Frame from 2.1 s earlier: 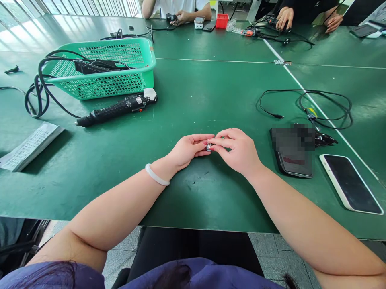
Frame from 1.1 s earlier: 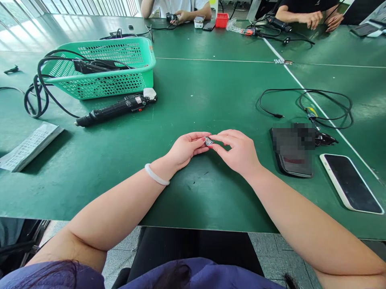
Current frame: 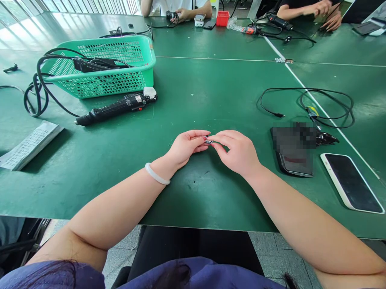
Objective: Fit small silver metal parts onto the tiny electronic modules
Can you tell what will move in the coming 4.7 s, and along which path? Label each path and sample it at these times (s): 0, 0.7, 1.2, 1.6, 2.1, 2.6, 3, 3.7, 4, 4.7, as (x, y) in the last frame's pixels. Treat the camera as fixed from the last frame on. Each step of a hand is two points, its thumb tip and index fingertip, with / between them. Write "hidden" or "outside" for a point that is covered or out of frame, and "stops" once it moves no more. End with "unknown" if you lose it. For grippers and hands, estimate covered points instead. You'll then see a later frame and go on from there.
tiny electronic module: (208, 141) (201, 135) (203, 137) (205, 137) (206, 138) (206, 138) (205, 137) (205, 137) (208, 137) hidden
left hand: (206, 138)/(209, 134) (198, 134)/(202, 129) (201, 137)/(205, 131) (202, 138)/(207, 132) (204, 138)/(208, 133) (204, 137)/(208, 132) (207, 141)/(209, 130) (207, 144)/(208, 132) (208, 136)/(210, 130) (189, 140)/(189, 137)
right hand: (214, 142)/(207, 140) (203, 150)/(200, 149) (208, 141)/(207, 144) (209, 139)/(210, 144) (209, 139)/(207, 137) (209, 139)/(207, 136) (210, 139)/(207, 136) (210, 139)/(208, 136) (209, 138)/(208, 137) (201, 145)/(203, 143)

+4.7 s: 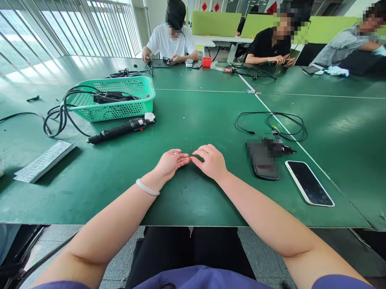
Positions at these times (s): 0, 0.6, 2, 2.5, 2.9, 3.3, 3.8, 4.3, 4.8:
tiny electronic module: hidden hidden (121, 167) (122, 168) (120, 171) (145, 162) (181, 149) (185, 150) (194, 154)
small silver metal frame: hidden hidden hidden hidden (129, 169) (158, 163) (198, 156) hidden hidden
left hand: (182, 153)/(181, 151) (124, 163)/(124, 165) (122, 165)/(125, 162) (124, 167)/(125, 166) (117, 165)/(120, 161) (160, 157)/(160, 155) (181, 143)/(184, 141) (188, 154)/(190, 145) (198, 159)/(200, 148)
right hand: (191, 157)/(193, 155) (197, 153)/(197, 156) (201, 151)/(199, 155) (202, 152)/(200, 155) (202, 152)/(200, 156) (202, 151)/(200, 155) (197, 158)/(195, 155) (195, 159)/(193, 160) (196, 150)/(198, 153)

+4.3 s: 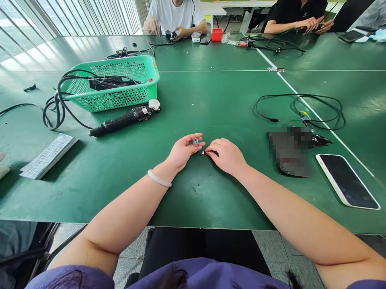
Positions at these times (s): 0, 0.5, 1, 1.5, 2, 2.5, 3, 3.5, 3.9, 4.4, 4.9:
tiny electronic module: (196, 142) (207, 147) stops
left hand: (199, 147)/(202, 136) (213, 153)/(215, 140) stops
right hand: (207, 152)/(205, 154) (211, 143)/(211, 145) (210, 144)/(213, 149) (211, 146)/(215, 151) (211, 145)/(214, 150) stops

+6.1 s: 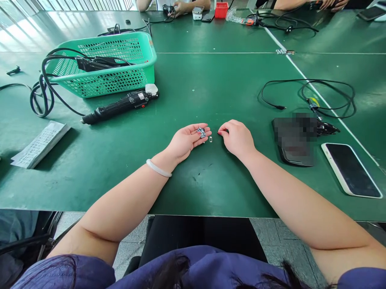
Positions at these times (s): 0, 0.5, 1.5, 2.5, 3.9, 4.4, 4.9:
tiny electronic module: (202, 132) (207, 136) (208, 142) (198, 126) (194, 125) (202, 129) (203, 131)
tiny black and silver part: (203, 143) (203, 143) (203, 143) (203, 143) (203, 143) (207, 131) (208, 132)
left hand: (203, 133)/(207, 127) (208, 134)/(214, 131) (209, 137)/(217, 137) (195, 125)/(195, 122) (197, 126)/(194, 121) (205, 131)/(202, 126) (209, 135)/(205, 129)
right hand: (222, 131)/(219, 135) (215, 133)/(212, 139) (213, 135)/(209, 142) (205, 142)/(202, 142) (206, 141)/(203, 140) (209, 133)/(207, 134) (212, 132)/(206, 134)

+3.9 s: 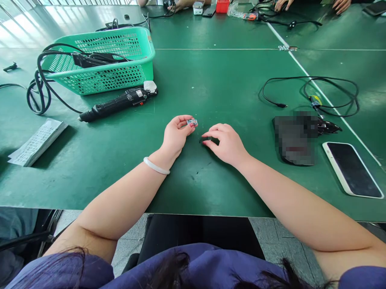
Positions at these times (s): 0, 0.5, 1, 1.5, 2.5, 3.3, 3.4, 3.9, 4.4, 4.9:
tiny electronic module: (192, 123) (201, 127) (202, 129) (201, 130) (198, 129) (203, 132) stops
small silver metal frame: (210, 138) (210, 138) (210, 138) (210, 138) (212, 136) (206, 131) stops
tiny black and silver part: (201, 141) (206, 129) (206, 130) hidden hidden hidden hidden hidden hidden hidden
left hand: (195, 124)/(193, 119) (203, 129)/(200, 124) (208, 133)/(204, 128) (207, 132)/(202, 128) (201, 132)/(202, 126) (205, 137)/(206, 127) (206, 137)/(206, 127) stops
right hand: (205, 139)/(202, 138) (208, 131)/(206, 132) (211, 131)/(205, 132) (209, 132)/(211, 127) (215, 133)/(213, 134) (211, 132)/(207, 133) (211, 131)/(206, 132) (210, 131)/(204, 131) (213, 130)/(205, 131) (214, 130)/(204, 131)

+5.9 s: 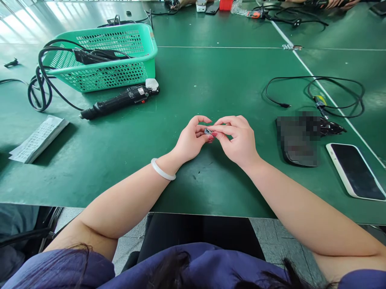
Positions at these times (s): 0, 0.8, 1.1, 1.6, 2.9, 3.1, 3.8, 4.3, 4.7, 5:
left hand: (211, 136)/(209, 124) (215, 137)/(212, 123) (215, 137)/(212, 122) (211, 137)/(210, 124) (215, 133)/(208, 128) (211, 126)/(209, 126) (208, 129)/(208, 128) (214, 134)/(209, 130) (211, 133)/(214, 132) (209, 130)/(212, 130)

